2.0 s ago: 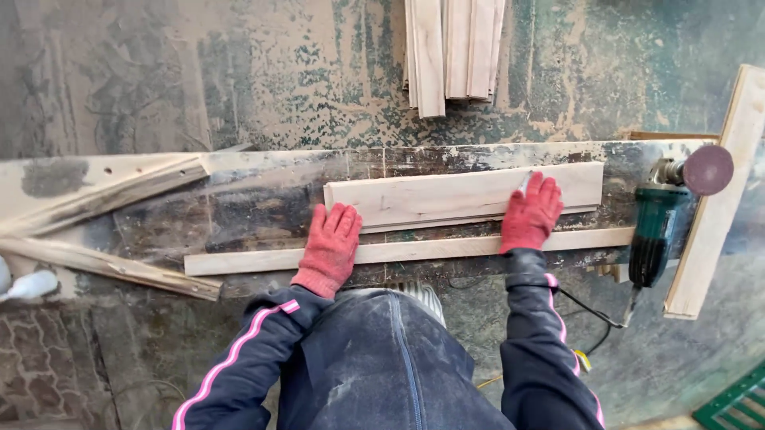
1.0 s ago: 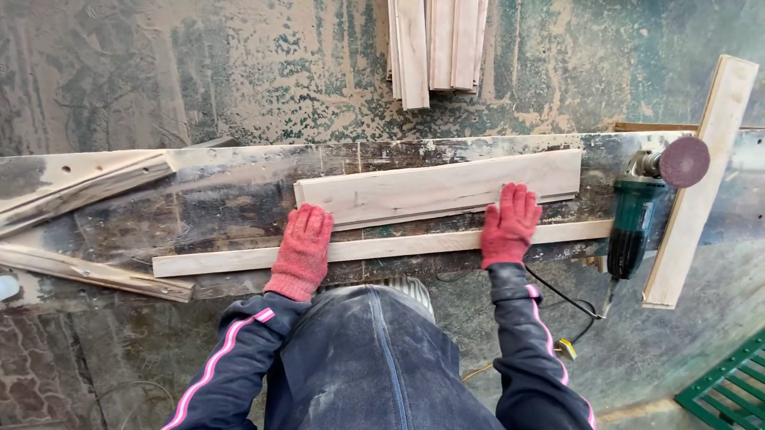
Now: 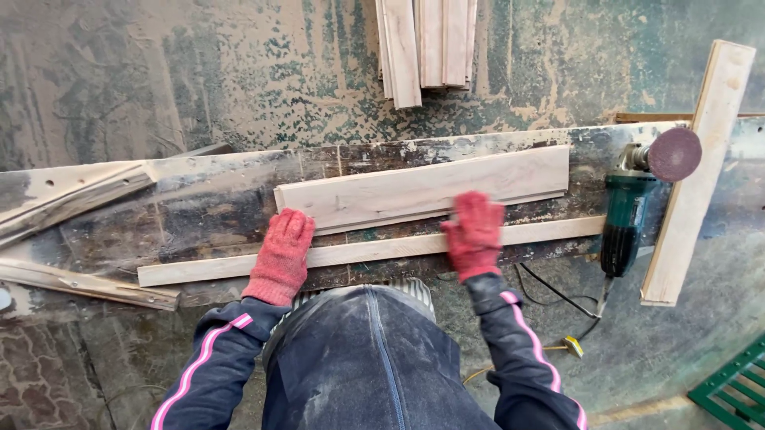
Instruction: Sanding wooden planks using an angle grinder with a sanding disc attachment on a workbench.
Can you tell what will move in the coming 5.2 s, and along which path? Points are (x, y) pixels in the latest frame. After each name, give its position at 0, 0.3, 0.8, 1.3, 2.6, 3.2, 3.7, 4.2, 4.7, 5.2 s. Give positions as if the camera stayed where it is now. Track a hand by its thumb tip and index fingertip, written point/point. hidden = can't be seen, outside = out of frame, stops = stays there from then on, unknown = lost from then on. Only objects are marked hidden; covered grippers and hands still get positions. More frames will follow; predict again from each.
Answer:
folded sandpaper piece: hidden (476, 200) hidden hidden hidden (343, 191) (356, 177) (368, 163) (346, 163) (343, 167)
left hand: (301, 248)/(312, 219) (297, 247)/(310, 217) (298, 247)/(308, 216) (304, 254)/(308, 218) (302, 237)/(286, 183) (314, 228)/(310, 167) stops
right hand: (437, 223)/(454, 194) (416, 228)/(437, 195) (372, 226)/(397, 177) (344, 213)/(352, 172) (291, 253)/(296, 208) (305, 242)/(312, 202) (355, 241)/(349, 201) (354, 237)/(343, 194) (325, 235)/(319, 190) (321, 238)/(317, 195)

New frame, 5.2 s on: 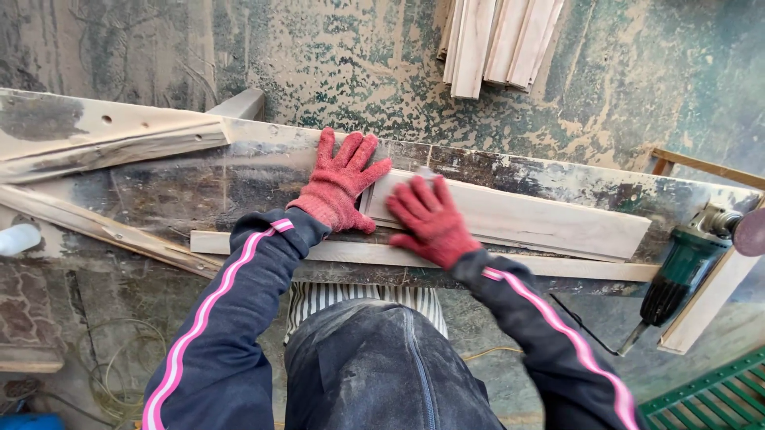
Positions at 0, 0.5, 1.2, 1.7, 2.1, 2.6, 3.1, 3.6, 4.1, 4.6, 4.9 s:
folded sandpaper piece: (424, 176) (410, 169) (438, 198) (436, 197) (411, 190) (435, 188) (468, 207) (497, 223) (523, 236) (517, 220) hidden
left hand: (368, 228)/(386, 161) (369, 227)/(387, 160) (366, 229)/(385, 160) (357, 231)/(385, 162) (357, 232)/(385, 163) (361, 233)/(390, 164) (364, 229)/(385, 162) (358, 233)/(367, 158) (463, 256)/(463, 175) (461, 249)/(467, 180) (458, 249)/(467, 178)
right hand: (384, 245)/(388, 198) (370, 240)/(377, 191) (414, 261)/(410, 217) (420, 263)/(409, 223) (389, 255)/(380, 215) (393, 243)/(399, 203) (398, 226)/(417, 192) (443, 234)/(476, 204) (470, 255)/(479, 213) (463, 224)/(488, 195) (564, 219)/(584, 206)

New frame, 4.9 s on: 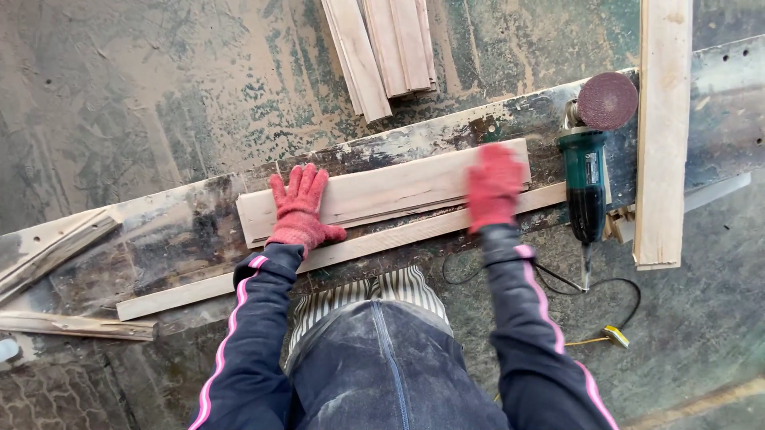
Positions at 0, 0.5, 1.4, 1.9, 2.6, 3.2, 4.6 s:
pale wooden plank: (385, 192) (385, 190) (377, 190) (377, 192) (371, 225) (361, 234) (365, 221)
left hand: (346, 238)/(323, 174) (332, 240)/(316, 174) (329, 241)/(316, 174) (268, 201)/(246, 204) (204, 194)/(243, 164) (168, 207)/(243, 182) (237, 239)/(230, 200)
right hand: (475, 171)/(489, 150) (380, 190)/(381, 165) (343, 218)/(344, 190) (476, 171)/(495, 154) (217, 326)/(226, 239) (227, 292)/(234, 227) (484, 195)/(498, 175)

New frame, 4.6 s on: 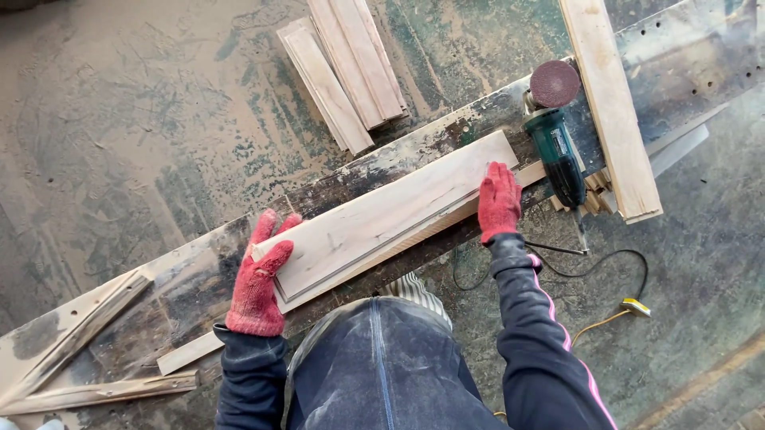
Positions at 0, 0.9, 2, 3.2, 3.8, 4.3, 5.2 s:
pale wooden plank: (388, 219) (419, 210) (409, 208) (262, 216) (582, 357) (581, 390) (631, 220)
folded sandpaper piece: hidden (373, 193) (359, 236) (497, 183) stops
left hand: (287, 244)/(270, 217) (238, 243)/(292, 216) (231, 229)/(286, 201) (211, 307)/(219, 301) (493, 363)/(487, 354) (579, 332)/(572, 327) (608, 262)/(600, 259)
right hand: (485, 180)/(492, 161) (344, 258)/(338, 210) (326, 322)/(310, 265) (423, 234)/(447, 214) (511, 377)/(494, 359) (586, 399)/(573, 389) (619, 249)/(609, 244)

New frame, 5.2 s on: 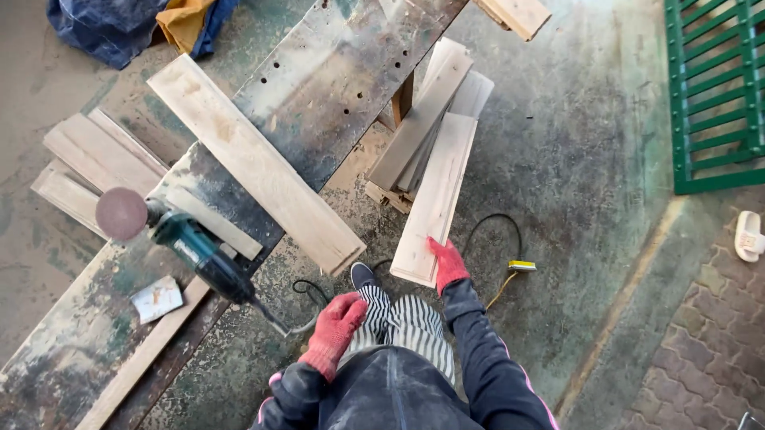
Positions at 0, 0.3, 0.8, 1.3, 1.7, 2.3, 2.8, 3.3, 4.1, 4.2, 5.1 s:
pale wooden plank: (436, 197) (423, 137) (431, 119) (438, 158) (438, 158) hidden hidden hidden hidden hidden hidden
light tan wooden plank: (255, 165) (255, 165) (255, 165) (255, 165) (295, 244) (248, 237) outside outside outside outside outside
green angle grinder with sanding disc: (191, 245) (191, 245) (191, 245) (191, 245) (191, 245) (191, 245) (191, 245) (191, 245) (191, 245) (191, 245) (217, 167)
left hand: (361, 305)/(364, 299) (340, 286)/(338, 283) (349, 280)/(363, 293) (355, 328)/(342, 340) (389, 423)/(373, 419) outside outside outside outside outside (43, 400)/(8, 407)
right hand: (432, 242)/(429, 236) (418, 180)/(417, 176) (407, 162)/(410, 154) (382, 257)/(370, 254) (370, 290)/(360, 283) (382, 291)/(356, 277) (280, 394)/(277, 385) (106, 395)/(94, 371) (33, 405)/(18, 373) (25, 410)/(13, 379) (199, 192)/(209, 159)

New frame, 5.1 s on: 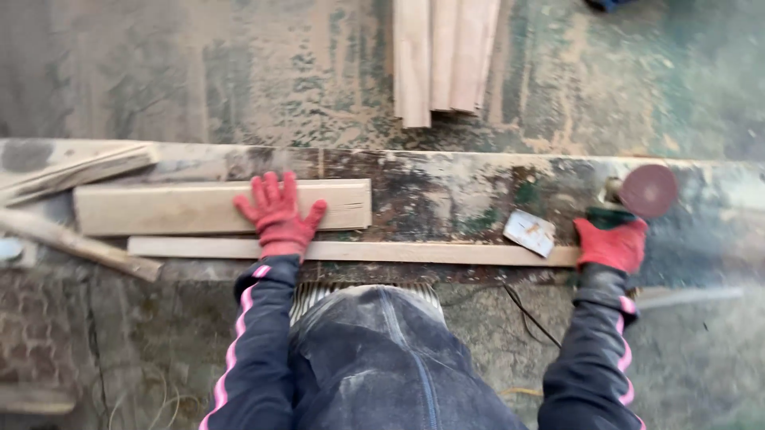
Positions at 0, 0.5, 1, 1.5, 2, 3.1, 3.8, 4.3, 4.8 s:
light tan wooden plank: (224, 208) (268, 212) (205, 212) stops
green angle grinder with sanding disc: (613, 227) (626, 288) (265, 297) (279, 322) (288, 322) (213, 261) (189, 255) (139, 248) (186, 246)
left hand: (324, 205)/(287, 173) (345, 224)/(318, 185) (221, 340)/(249, 272) (274, 321)/(299, 298) (266, 348)/(294, 299) (197, 272)/(226, 249) (181, 255)/(206, 238) (144, 246)/(162, 235) (186, 245)/(206, 232)
right hand: (580, 221)/(625, 223) (642, 287)/(609, 263) (302, 299)/(287, 276) (233, 358)/(263, 316) (267, 347)/(310, 311) (183, 304)/(226, 288) (159, 299)/(201, 277) (99, 303)/(142, 268) (151, 298)/(195, 266)

